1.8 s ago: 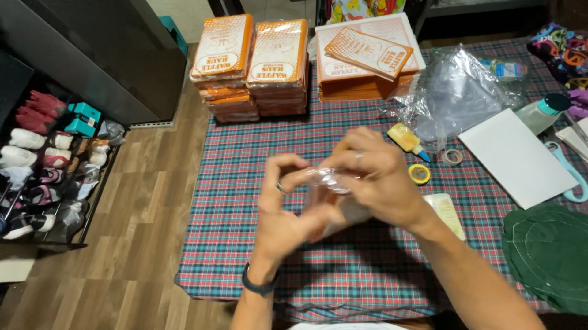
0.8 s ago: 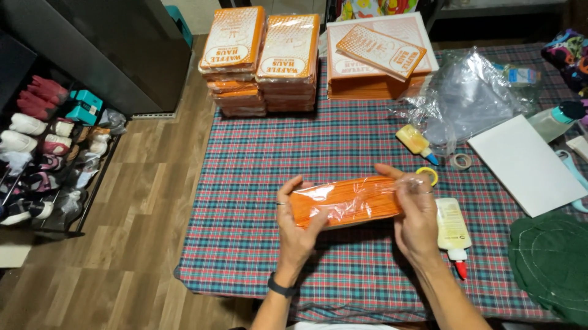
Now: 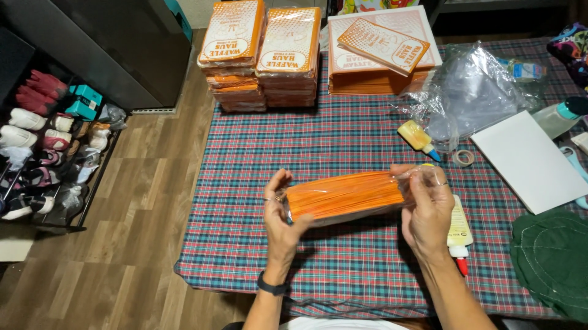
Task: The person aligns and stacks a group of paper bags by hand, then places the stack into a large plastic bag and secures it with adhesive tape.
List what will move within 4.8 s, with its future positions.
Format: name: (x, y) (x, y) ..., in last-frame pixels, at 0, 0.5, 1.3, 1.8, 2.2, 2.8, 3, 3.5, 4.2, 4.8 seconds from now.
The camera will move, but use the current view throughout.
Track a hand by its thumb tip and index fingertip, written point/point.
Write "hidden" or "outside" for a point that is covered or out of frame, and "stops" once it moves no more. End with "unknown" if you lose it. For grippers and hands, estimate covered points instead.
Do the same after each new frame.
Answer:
stack of orange paper bags in a clear plastic bag: (346, 199) (352, 200) (340, 201) (347, 199) (367, 191) (339, 184) (343, 185) (347, 185) (353, 185) (348, 200)
left hand: (315, 216)/(285, 171) (302, 191)/(304, 189) (293, 187)/(297, 189) (359, 208)/(311, 157) (337, 168)/(343, 171) (304, 171)/(307, 168) (303, 171)/(304, 170) (309, 169)/(309, 164) (313, 170)/(310, 167) (342, 179)/(343, 179)
right hand: (415, 172)/(411, 178) (417, 171)/(417, 173) (395, 181)/(390, 183) (398, 180)/(396, 184) (404, 195)/(428, 129) (356, 182)/(357, 137) (351, 171)/(350, 146) (387, 152)/(363, 147) (386, 175)/(389, 123) (352, 182)/(354, 179)

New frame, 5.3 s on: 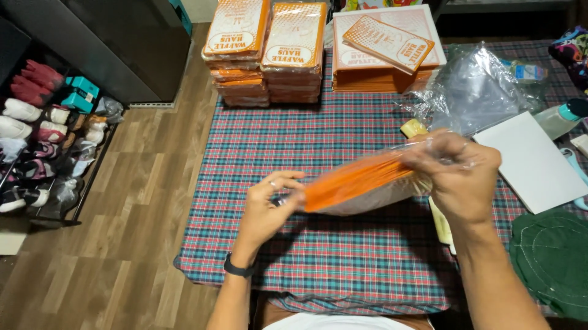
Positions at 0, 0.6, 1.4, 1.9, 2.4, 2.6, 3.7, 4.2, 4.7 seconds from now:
stack of orange paper bags in a clear plastic bag: (362, 184) (334, 186) (339, 196) (336, 202) (333, 200) (333, 201) (338, 186) (349, 187) (335, 178)
left hand: (303, 196)/(303, 192) (314, 213)/(283, 161) (294, 183)/(301, 195) (291, 189)/(287, 178) (287, 189)/(287, 186) (287, 186)/(284, 182) (312, 191)/(259, 147) (319, 156)/(331, 156) (306, 156)/(307, 152)
right hand: (401, 154)/(413, 155) (380, 168)/(388, 167) (388, 162)/(393, 169) (382, 187)/(386, 192) (382, 184)/(380, 185) (381, 182)/(382, 182) (349, 167)/(349, 161) (364, 183)/(387, 86) (364, 154)/(362, 154)

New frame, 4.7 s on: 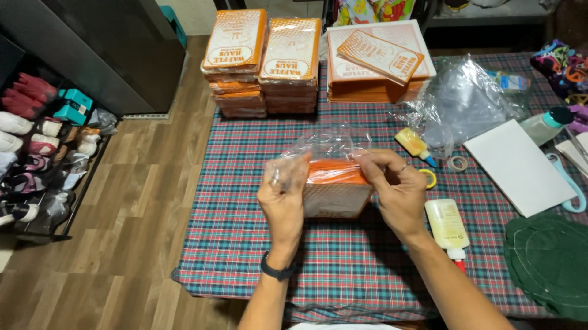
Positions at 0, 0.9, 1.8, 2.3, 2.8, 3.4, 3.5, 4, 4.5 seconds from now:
stack of orange paper bags in a clear plastic bag: (336, 186) (337, 188) (339, 216) (342, 202) (336, 201) (331, 202) (330, 203) (329, 205) (332, 198)
small roll of clear tape: (457, 163) (457, 163) (457, 163) (457, 163) (457, 163) (457, 163) (457, 163) (459, 168) (377, 211)
left hand: (308, 165)/(308, 161) (306, 168)/(308, 165) (339, 183)/(321, 163) (295, 223)/(294, 201) (288, 202)/(287, 196) (294, 171)/(291, 166) (293, 174)/(289, 165) (290, 161)/(276, 158) (364, 222)/(345, 194)
right hand: (364, 163)/(362, 162) (364, 161)/(365, 156) (339, 195)/(340, 177) (379, 184)/(383, 175) (389, 194)/(391, 192) (368, 168)/(373, 165) (366, 170)/(371, 168) (458, 179)/(463, 174) (400, 239)/(382, 216)

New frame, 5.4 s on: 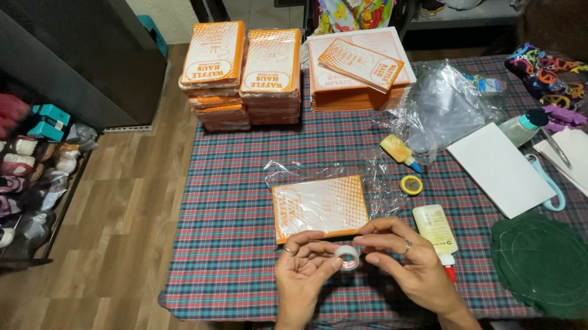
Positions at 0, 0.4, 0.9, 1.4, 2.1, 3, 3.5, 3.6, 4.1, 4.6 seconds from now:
small roll of clear tape: (346, 258) (354, 271) (360, 281) (364, 293) (369, 304) (368, 304) (370, 302) (371, 302) stops
left hand: (341, 261)/(322, 235) (349, 270)/(352, 255) (366, 286)/(352, 259) (372, 288)/(355, 263) (374, 291)/(370, 268) (374, 291)/(368, 268) (373, 290)/(354, 274) (374, 290)/(358, 272) (374, 290)/(358, 269) (372, 293)/(367, 270)
right hand: (370, 255)/(356, 242) (366, 261)/(364, 264) (366, 262)/(374, 268) (366, 259)/(376, 264) (365, 258)/(367, 260) (366, 259)/(371, 267) (369, 260)/(377, 267) (369, 259)/(378, 267) (368, 259)/(375, 266) (375, 251)/(374, 254)

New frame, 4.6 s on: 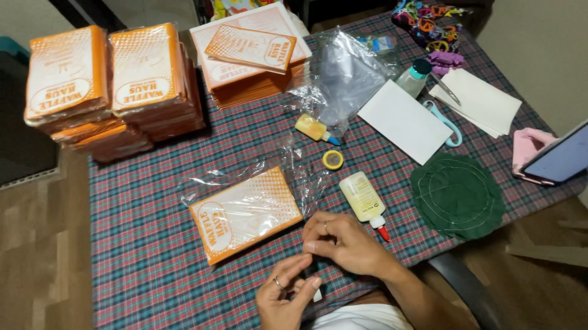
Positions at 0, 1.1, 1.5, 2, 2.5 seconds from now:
small roll of clear tape: (315, 293) (305, 271) (327, 271) (330, 276) (323, 271)
left hand: (318, 280)/(308, 259) (314, 276)/(292, 241) (337, 278)/(317, 243) (338, 279)/(316, 246) (334, 275)/(305, 236)
right hand: (309, 239)/(309, 242) (395, 159)/(429, 114) (333, 277)/(326, 246) (328, 279)/(332, 252) (404, 155)/(444, 108)

